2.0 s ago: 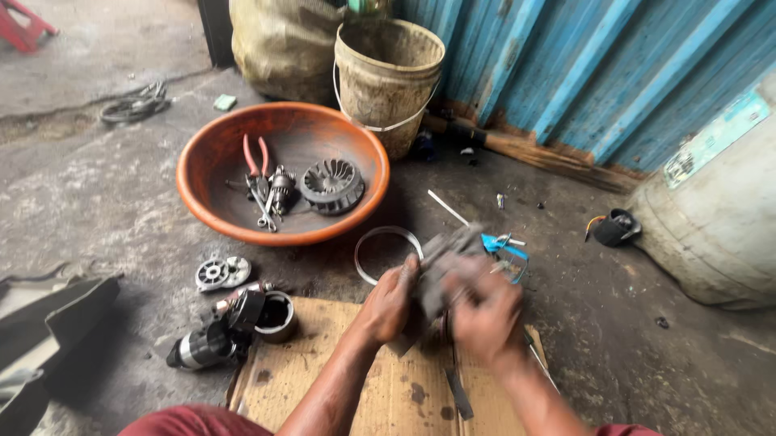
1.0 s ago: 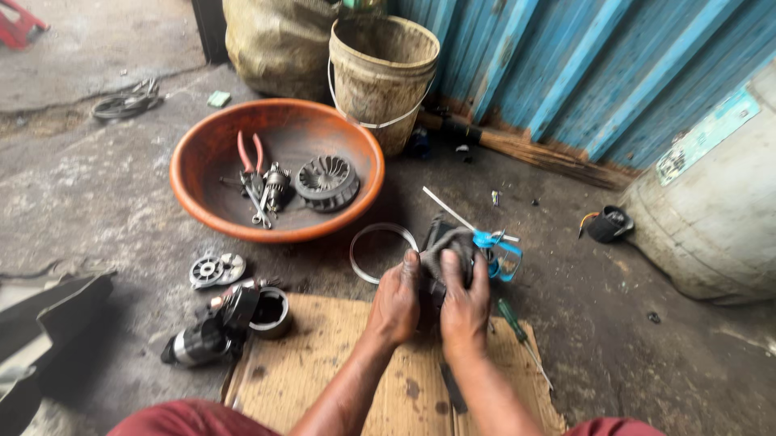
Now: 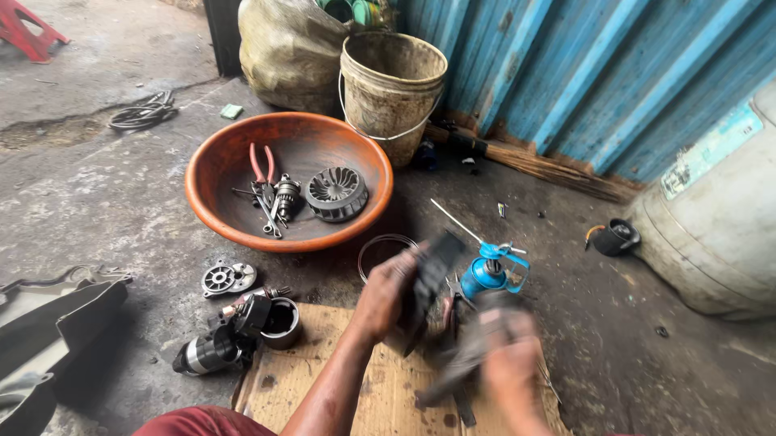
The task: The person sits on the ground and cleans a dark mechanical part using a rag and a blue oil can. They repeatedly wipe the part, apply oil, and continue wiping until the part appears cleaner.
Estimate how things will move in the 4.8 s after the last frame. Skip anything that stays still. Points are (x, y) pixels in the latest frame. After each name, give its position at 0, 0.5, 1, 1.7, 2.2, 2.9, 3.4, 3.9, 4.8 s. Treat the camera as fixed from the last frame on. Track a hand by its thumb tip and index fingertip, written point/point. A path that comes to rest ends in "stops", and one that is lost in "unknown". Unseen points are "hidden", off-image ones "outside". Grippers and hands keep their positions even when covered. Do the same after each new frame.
dark round fan cover: (426, 288) (438, 294) (428, 291) (433, 292) (435, 289) (431, 296) (435, 282) (414, 264) (383, 264)
grey rag: (470, 349) (475, 288) (453, 294) (463, 302) (467, 303) (469, 284) (462, 282) (428, 346) (425, 357)
left hand: (417, 257)/(432, 248) (425, 275)/(441, 278) (419, 267)/(436, 268) (427, 271)/(435, 280) (420, 273)/(432, 269) (418, 266)/(441, 264) (416, 258)/(439, 261) (395, 237)/(434, 247) (311, 217)/(362, 199)
right hand: (493, 303)/(499, 297) (491, 275)/(484, 256) (471, 301)/(464, 284) (492, 275)/(489, 264) (493, 285)/(487, 273) (485, 276)/(482, 255) (463, 264)/(461, 265) (440, 287)/(443, 260) (432, 335)/(428, 313)

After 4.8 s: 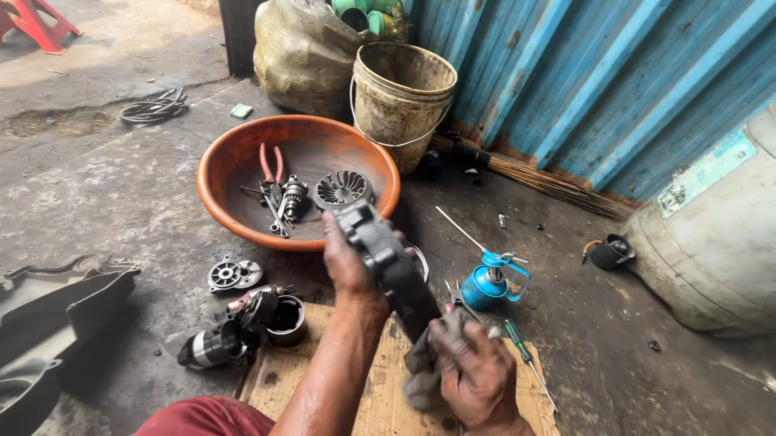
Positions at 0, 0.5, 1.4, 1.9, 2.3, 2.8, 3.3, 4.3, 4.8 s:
dark round fan cover: (390, 269) (377, 271) (392, 290) (439, 290) (418, 265) (406, 283) (393, 277) (399, 284) (407, 287)
grey rag: (430, 360) (420, 348) (450, 383) (467, 339) (425, 344) (406, 354) (397, 362) (400, 390) (400, 390)
blue oil can pump top with spout: (491, 259) (491, 259) (491, 259) (491, 259) (491, 259) (491, 259) (491, 259) (529, 239) (426, 248)
left hand: (323, 221)/(373, 205) (294, 222)/(341, 212) (321, 220)/(363, 213) (417, 247)/(458, 258) (402, 256)/(438, 273) (381, 251)/(410, 258) (358, 249)/(386, 250) (365, 240)/(401, 251) (378, 238)/(421, 250)
right hand: (438, 338)/(434, 317) (409, 361)/(405, 338) (439, 351)/(446, 320) (497, 288)/(490, 262) (433, 285)/(436, 278) (418, 319)/(429, 324) (408, 323)/(411, 319) (528, 250)/(532, 241) (443, 264)/(440, 240)

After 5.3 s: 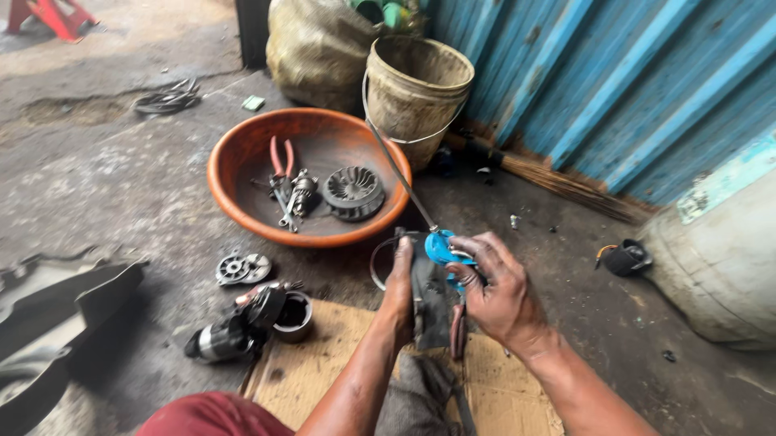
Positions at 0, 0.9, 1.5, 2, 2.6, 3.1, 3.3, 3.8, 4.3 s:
dark round fan cover: (429, 293) (439, 305) (439, 306) (429, 283) (420, 279) (418, 289) (437, 318) (453, 326) (446, 325)
blue oil can pump top with spout: (441, 246) (457, 224) (476, 209) (544, 241) (516, 266) stops
left hand: (404, 239)/(446, 251) (428, 249)/(461, 278) (436, 256)/(459, 286) (429, 253)/(446, 262) (411, 243)/(431, 261) (388, 234)/(424, 244) (433, 244)/(469, 273) (446, 263)/(479, 280) (436, 257)/(462, 274)
right hand: (459, 258)/(462, 233) (474, 235)/(478, 214) (492, 220)/(498, 208) (551, 250)/(552, 243) (517, 269)/(551, 250) (463, 368)/(466, 326) (471, 328)/(455, 295) (487, 307)/(471, 284) (463, 322)/(449, 283)

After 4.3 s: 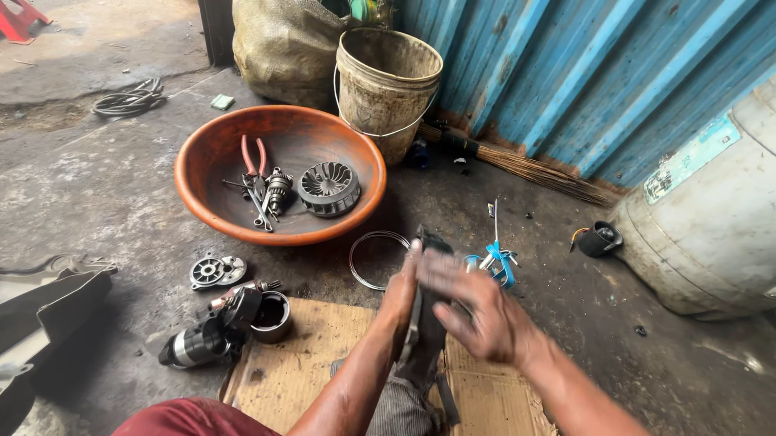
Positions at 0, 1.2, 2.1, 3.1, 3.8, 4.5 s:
dark round fan cover: (427, 309) (419, 305) (396, 273) (394, 269) (408, 266) (421, 281)
left hand: (414, 242)/(441, 258) (390, 240)/(418, 269) (353, 233)/(384, 256) (336, 244)/(369, 234) (375, 228)/(405, 242) (399, 231)/(432, 268)
right hand: (441, 304)/(425, 266) (419, 272)/(406, 252) (398, 329)/(395, 308) (417, 323)/(420, 286) (433, 306)/(419, 262) (443, 283)/(435, 269)

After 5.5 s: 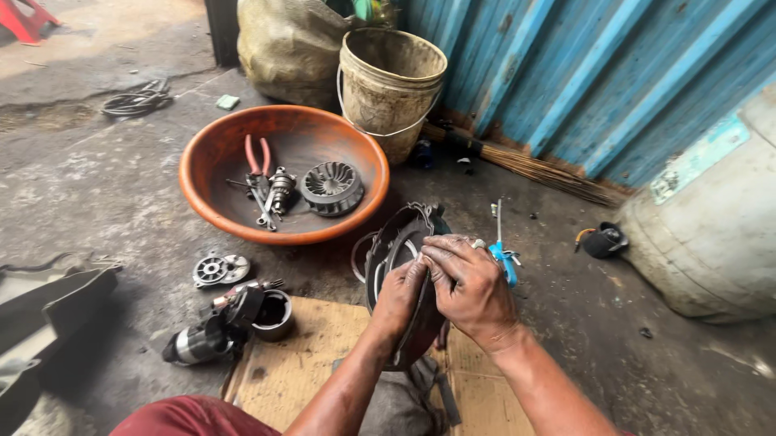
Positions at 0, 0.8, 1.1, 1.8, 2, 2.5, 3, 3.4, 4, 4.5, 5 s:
dark round fan cover: (410, 286) (423, 293) (414, 293) (385, 284) (402, 272) (385, 275) (370, 272) (378, 273) (374, 272) (351, 272) (349, 281)
grey rag: (403, 402) (403, 402) (403, 402) (471, 357) (450, 313) (424, 341) (408, 300) (415, 335) (407, 342) (381, 295) (401, 333)
left hand: (418, 264)/(435, 270) (424, 260)/(442, 287) (423, 260)/(438, 265) (345, 231)/(378, 226) (375, 244)/(412, 256) (403, 252)/(419, 254) (387, 243)/(411, 268) (334, 238)/(369, 234) (322, 233)/(360, 232) (333, 243)/(372, 253) (302, 258)/(340, 242)
right hand: (428, 265)/(426, 254) (452, 248)/(449, 234) (444, 267)/(451, 241) (509, 308)/(493, 311) (451, 344)/(448, 316) (430, 265)/(422, 254) (411, 248)/(410, 243) (388, 409)/(399, 328) (412, 380)/(406, 350) (392, 346)/(385, 322) (384, 356)/(414, 321)

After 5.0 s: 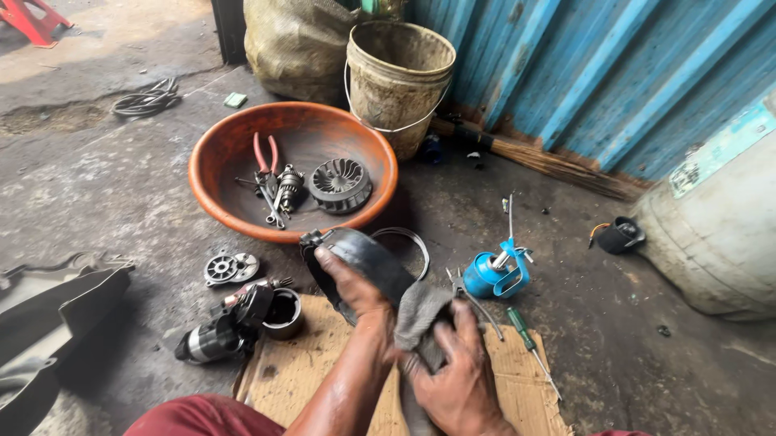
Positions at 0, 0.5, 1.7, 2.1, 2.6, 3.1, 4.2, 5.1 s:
dark round fan cover: (366, 274) (379, 272) (407, 285) (423, 272) (413, 266) (389, 264) (376, 267) (385, 269)
grey rag: (421, 327) (478, 357) (459, 316) (446, 266) (416, 321) (400, 296) (412, 289) (449, 361)
left hand: (320, 250)/(358, 234) (313, 241)/(345, 225) (417, 254)/(447, 265) (417, 253)/(445, 241) (385, 242)/(420, 256) (381, 247)/(408, 253) (396, 245)/(418, 256) (326, 213)/(358, 207)
right hand: (402, 349)/(433, 315) (515, 321)/(500, 316) (439, 231)/(442, 223) (448, 285)/(442, 280) (417, 368)/(408, 340) (405, 317)/(397, 306) (406, 284)/(412, 254) (465, 368)/(465, 326)

